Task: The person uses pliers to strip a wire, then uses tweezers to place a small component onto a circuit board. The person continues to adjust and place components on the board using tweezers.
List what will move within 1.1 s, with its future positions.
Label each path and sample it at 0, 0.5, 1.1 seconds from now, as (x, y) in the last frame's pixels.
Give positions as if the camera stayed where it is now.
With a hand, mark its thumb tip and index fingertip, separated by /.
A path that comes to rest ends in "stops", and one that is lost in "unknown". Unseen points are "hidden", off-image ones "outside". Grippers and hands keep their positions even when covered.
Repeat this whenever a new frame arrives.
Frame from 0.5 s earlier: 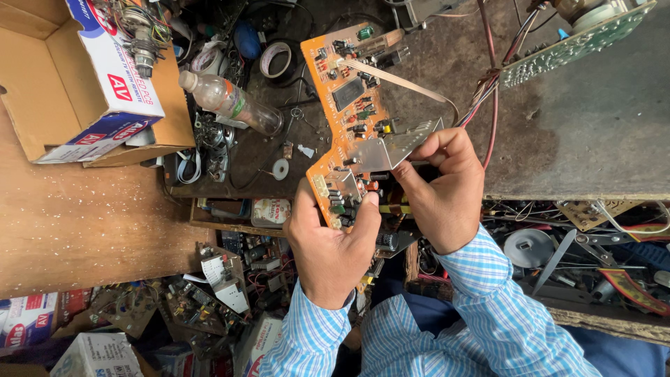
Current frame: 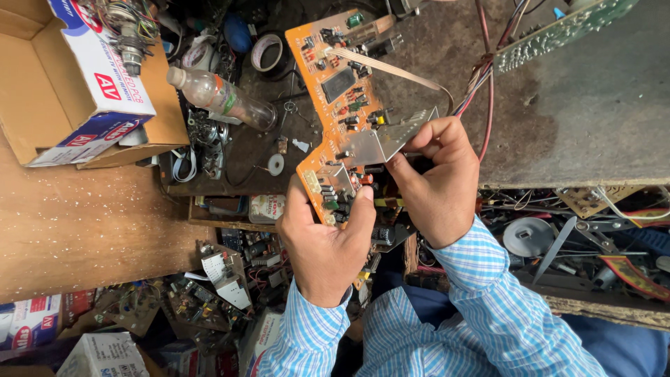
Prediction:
orange and green circuit board: (343, 113) (358, 112) (535, 162)
left hand: (364, 189)/(342, 170) (384, 195)/(355, 183) (456, 274)/(443, 260)
right hand: (387, 149)/(418, 140) (405, 156)/(430, 144) (587, 216)/(540, 191)

